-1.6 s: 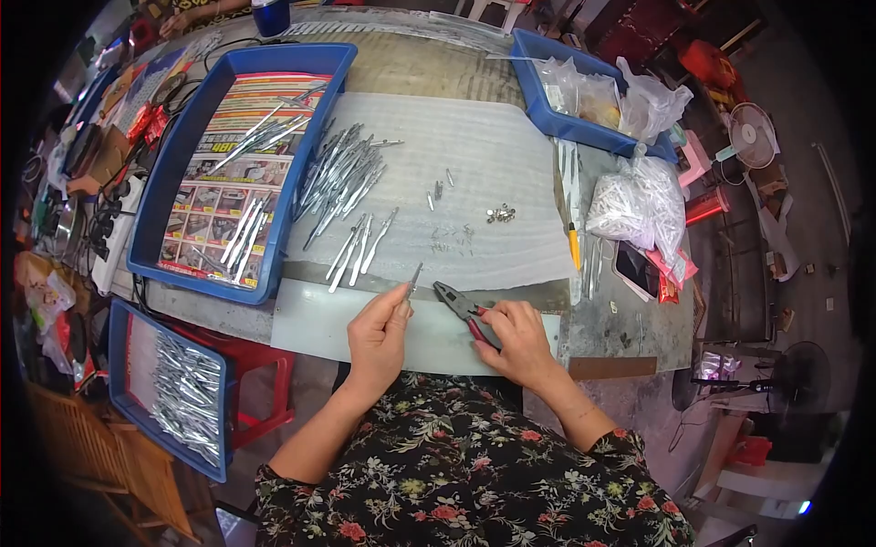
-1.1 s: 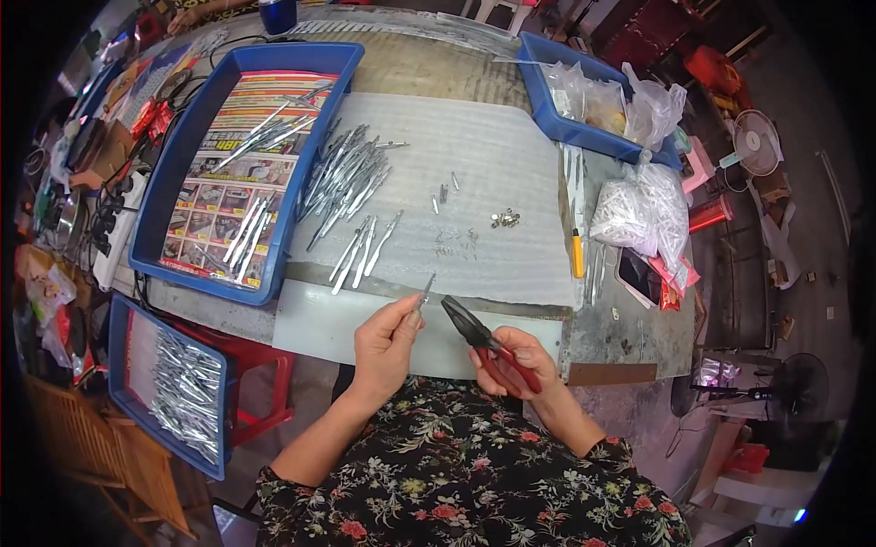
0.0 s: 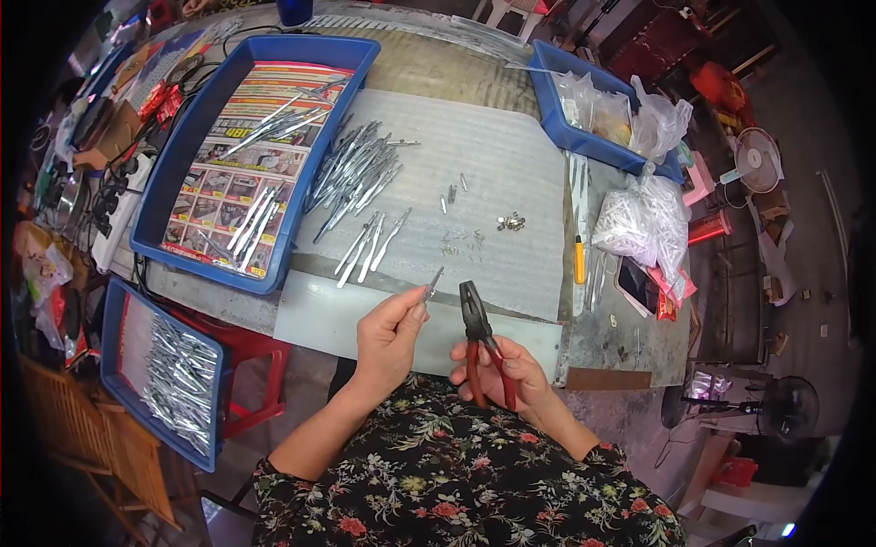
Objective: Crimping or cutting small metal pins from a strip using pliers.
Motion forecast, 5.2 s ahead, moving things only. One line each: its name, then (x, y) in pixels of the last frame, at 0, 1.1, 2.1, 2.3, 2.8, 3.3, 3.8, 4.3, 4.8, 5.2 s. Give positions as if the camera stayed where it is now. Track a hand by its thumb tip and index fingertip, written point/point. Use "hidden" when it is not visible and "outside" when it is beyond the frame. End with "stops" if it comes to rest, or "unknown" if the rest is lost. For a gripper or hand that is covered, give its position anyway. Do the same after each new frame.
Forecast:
red-handled pliers: (482, 339) (474, 332) (471, 325) (469, 325) (470, 334) (490, 334) (490, 332) (476, 319) (468, 326) (468, 329)
slim metal handle piece: hidden hidden hidden hidden hidden hidden hidden (414, 277) (429, 290) (429, 293)
left hand: (420, 311)/(424, 291) (429, 314)/(433, 297) (425, 307)/(428, 287) (424, 308)/(427, 289) (423, 306)/(427, 288) (375, 251)/(376, 248) (376, 194)/(379, 185) (408, 293)/(412, 277) (423, 307)/(426, 291) (422, 308)/(425, 292)
right hand: (506, 366)/(476, 352) (484, 374)/(483, 352) (483, 366)/(479, 348) (481, 367)/(479, 348) (488, 364)/(466, 348) (508, 365)/(489, 353) (497, 372)/(492, 356) (480, 362)/(478, 338) (474, 368)/(475, 344) (473, 370)/(476, 346)

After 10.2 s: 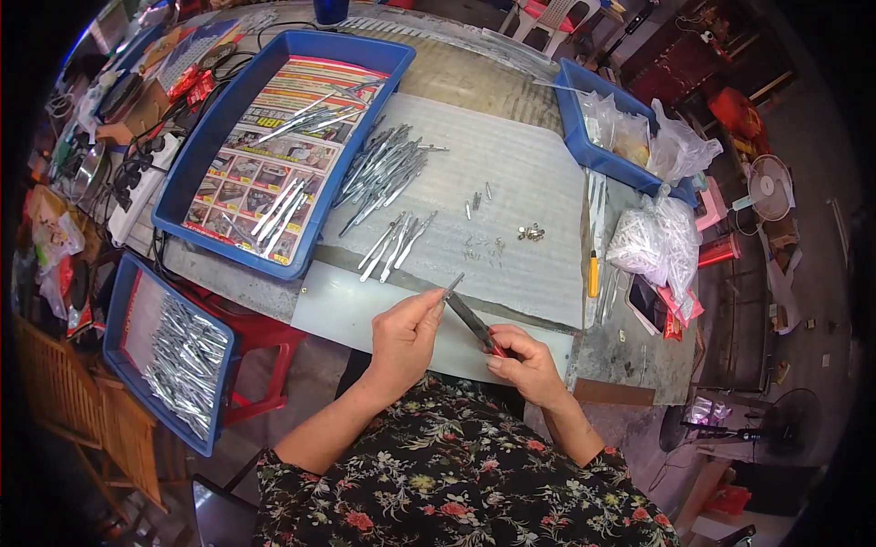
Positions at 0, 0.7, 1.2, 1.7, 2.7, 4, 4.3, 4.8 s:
slim metal handle piece: hidden hidden hidden (430, 236) (452, 288) (452, 284) (452, 288) (452, 291)
left hand: (438, 307)/(440, 292) (394, 252)/(393, 241) (399, 197)/(400, 195) (419, 258)/(424, 236) (445, 303)/(448, 287) stops

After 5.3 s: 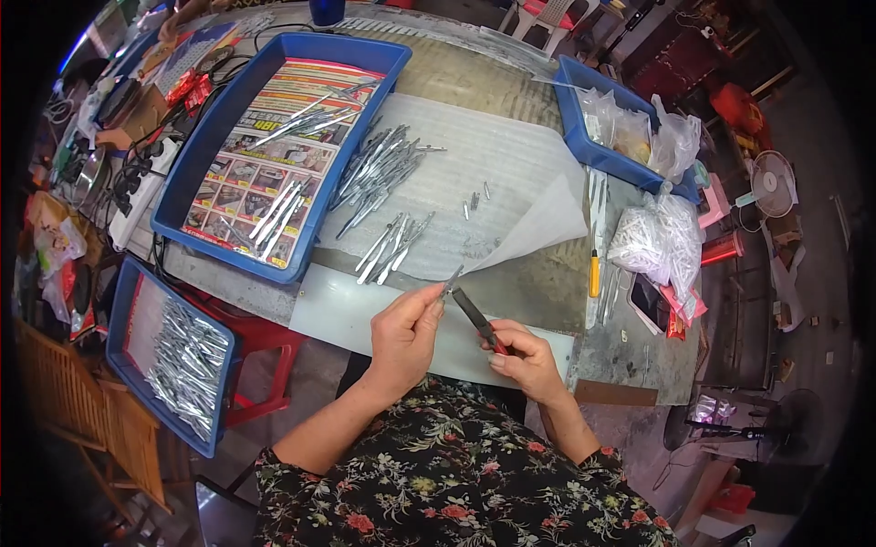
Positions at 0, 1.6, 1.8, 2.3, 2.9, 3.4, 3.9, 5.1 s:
slim metal handle piece: hidden hidden hidden (413, 224) (452, 291) stops
left hand: (437, 306)/(440, 288) (382, 210)/(385, 205) (381, 187)/(383, 183) (401, 245)/(405, 228) (446, 309)/(452, 291) (448, 304)/(452, 286) stops

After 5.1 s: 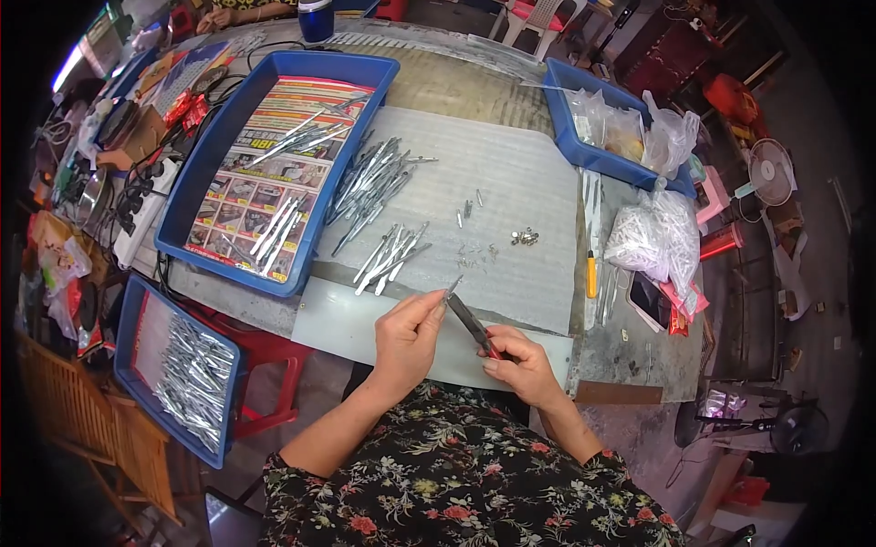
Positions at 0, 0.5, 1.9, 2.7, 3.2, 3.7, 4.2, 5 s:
slim metal handle piece: (448, 294) (448, 294) hidden hidden (374, 245) stops
slim metal handle piece: hidden hidden hidden (417, 232) (435, 305) (440, 310) stops
left hand: (441, 307)/(442, 292) (441, 309)/(442, 293) (384, 252)/(385, 247) (400, 252)/(406, 237) (430, 321)/(436, 311) (437, 326)/(444, 310) stops

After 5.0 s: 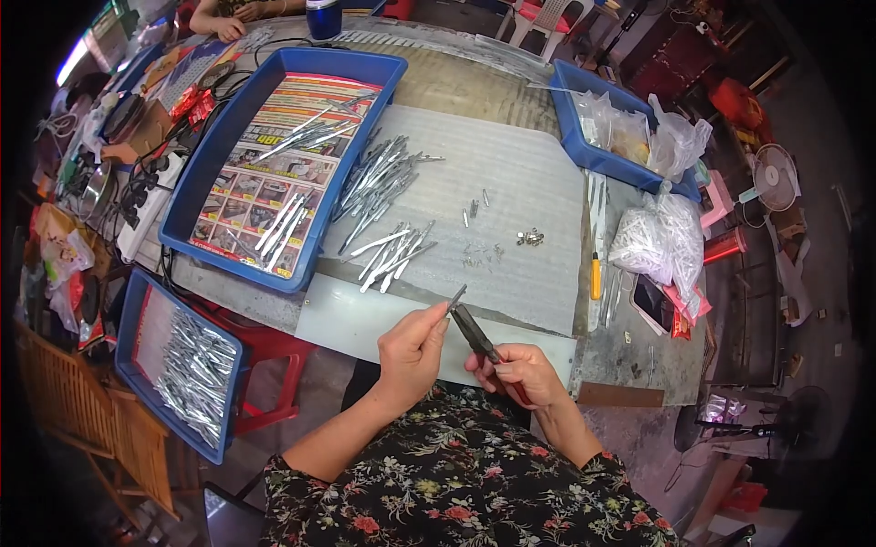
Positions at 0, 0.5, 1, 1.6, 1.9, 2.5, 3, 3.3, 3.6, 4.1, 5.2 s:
slim metal handle piece: hidden hidden hidden hidden hidden hidden hidden (397, 224) (429, 280) (449, 303) (453, 302)

